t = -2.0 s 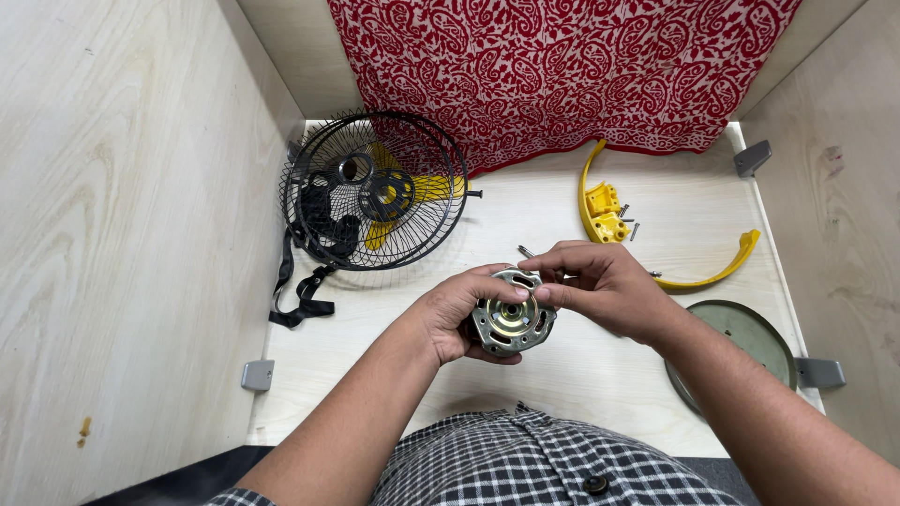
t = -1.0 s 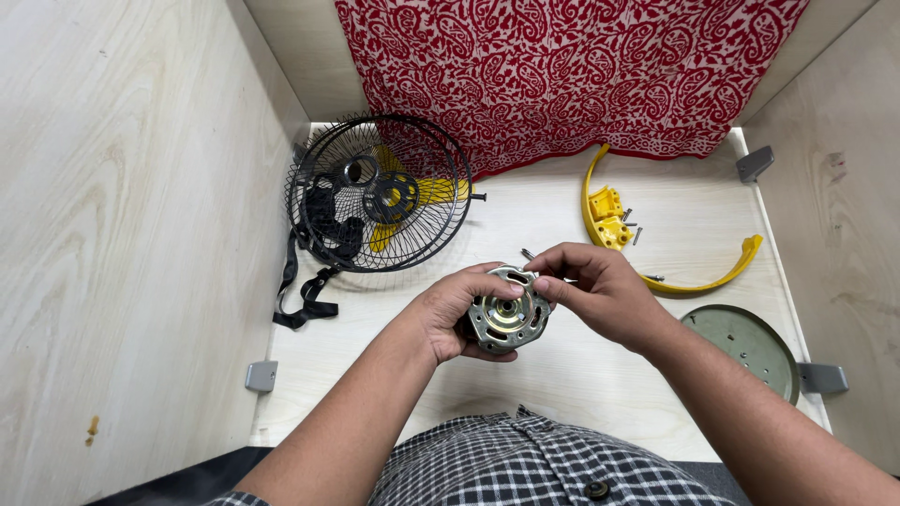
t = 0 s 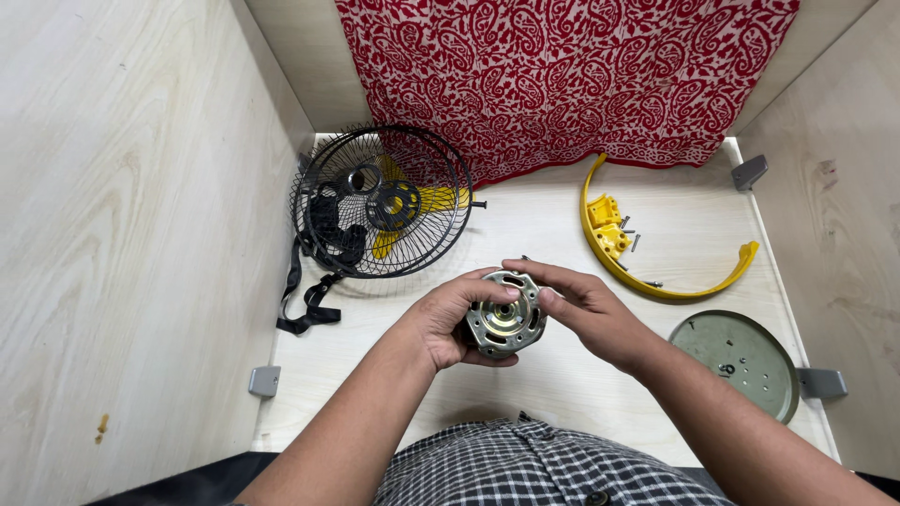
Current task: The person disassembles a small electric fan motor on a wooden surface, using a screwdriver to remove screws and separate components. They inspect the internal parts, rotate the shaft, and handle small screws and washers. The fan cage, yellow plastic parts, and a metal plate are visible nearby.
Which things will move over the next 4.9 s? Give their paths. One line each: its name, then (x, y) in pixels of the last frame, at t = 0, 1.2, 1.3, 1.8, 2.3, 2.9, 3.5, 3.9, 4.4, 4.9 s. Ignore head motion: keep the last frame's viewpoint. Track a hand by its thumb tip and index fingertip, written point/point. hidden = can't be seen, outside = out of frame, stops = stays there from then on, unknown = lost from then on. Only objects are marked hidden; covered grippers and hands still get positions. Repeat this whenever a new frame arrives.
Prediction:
metal fan motor: (505, 312) (507, 324) (507, 324) (500, 331) (484, 339) (479, 336) (499, 330) (505, 323) (510, 324) (520, 329)
left hand: (514, 293)/(519, 277) (515, 302)/(522, 288) (514, 304)/(519, 290) (505, 306)/(514, 304) (488, 288)/(500, 308) (491, 295)/(500, 301) (506, 291)/(513, 301) (503, 286)/(514, 301) (512, 287)/(521, 305) (520, 290)/(528, 303)
right hand: (535, 296)/(510, 266) (532, 306)/(509, 280) (536, 308)/(516, 279) (527, 305)/(503, 288) (497, 311)/(480, 291) (489, 313)/(474, 287) (499, 298)/(475, 280) (528, 307)/(504, 280) (528, 291)/(497, 277) (530, 300)/(500, 283)

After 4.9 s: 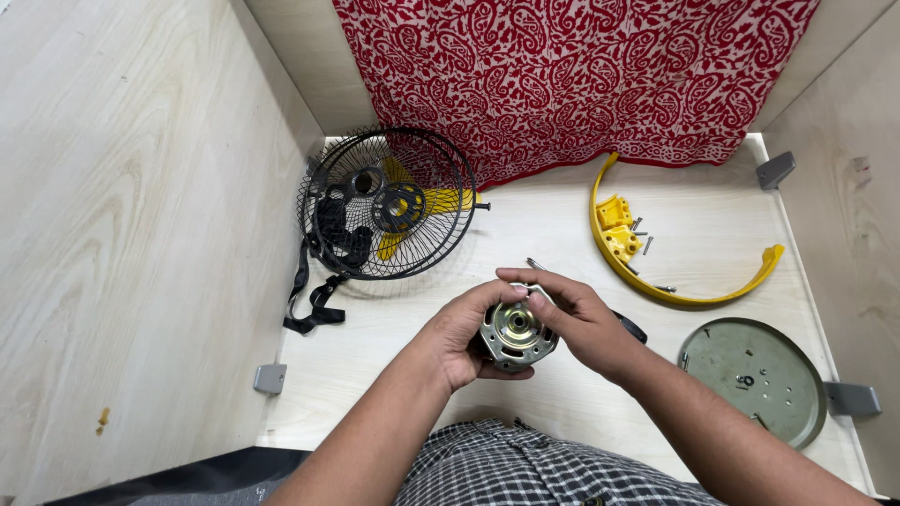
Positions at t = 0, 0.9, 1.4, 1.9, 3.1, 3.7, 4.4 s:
left hand: (518, 288)/(529, 302) (510, 292)/(519, 306) (522, 305)/(519, 296) (518, 311)/(517, 295) (515, 300)/(518, 297) (518, 304)/(514, 294) (519, 310)/(519, 295)
right hand: (528, 299)/(501, 281) (526, 335)/(512, 281) (519, 341)/(517, 289) (514, 341)/(513, 289) (518, 351)/(511, 291) stops

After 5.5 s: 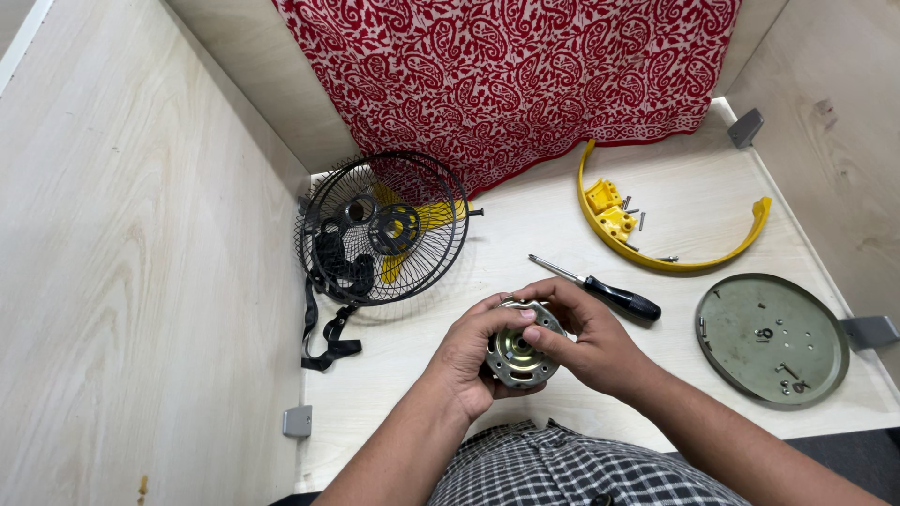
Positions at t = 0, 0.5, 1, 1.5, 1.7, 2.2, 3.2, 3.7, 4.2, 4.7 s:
metal fan motor: (523, 344) (523, 342) (528, 338) (527, 339) (527, 340) (517, 341) (512, 333) (509, 321) stops
left hand: (528, 313)/(525, 299) (526, 310)/(526, 299) (530, 306)/(520, 293) (507, 282)/(525, 291) (516, 288)/(524, 296) (514, 308)/(502, 297) (523, 362)/(512, 309) (522, 341)/(501, 292) (533, 341)/(498, 290) (534, 342)/(499, 292)
right hand: (527, 333)/(519, 301) (530, 331)/(519, 297) (532, 324)/(513, 288) (538, 318)/(523, 292) (536, 322)/(523, 294) (517, 328)/(511, 300) (535, 316)/(543, 319) (509, 327)/(524, 311) (522, 332)/(524, 294) (525, 334)/(519, 295)

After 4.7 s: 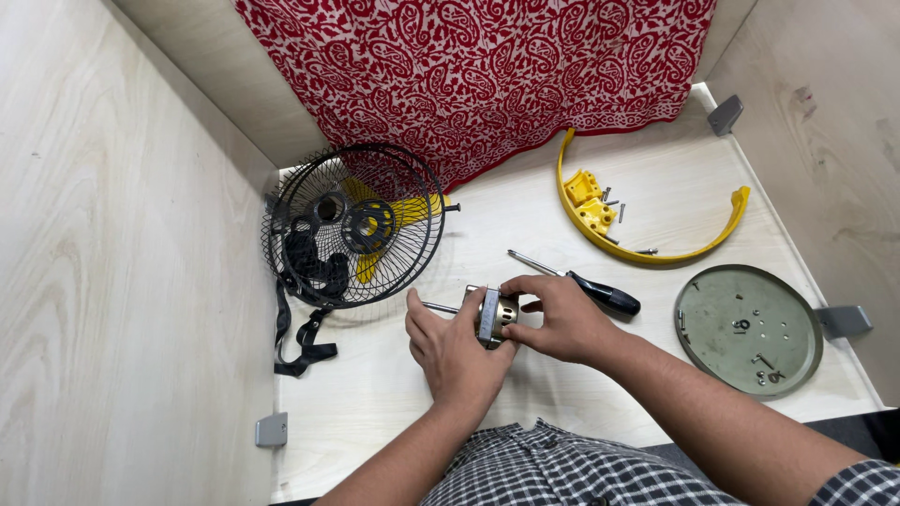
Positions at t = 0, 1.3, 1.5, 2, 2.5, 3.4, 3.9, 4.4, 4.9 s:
left hand: (515, 341)/(479, 290) (509, 351)/(475, 315) (510, 350)/(475, 314) (509, 347)/(472, 312) (506, 344)/(470, 314) (510, 348)/(473, 312) (511, 361)/(472, 315) (505, 355)/(461, 291) (505, 355)/(463, 291)
right hand: (505, 333)/(499, 292) (503, 332)/(494, 288) (501, 331)/(490, 292) stops

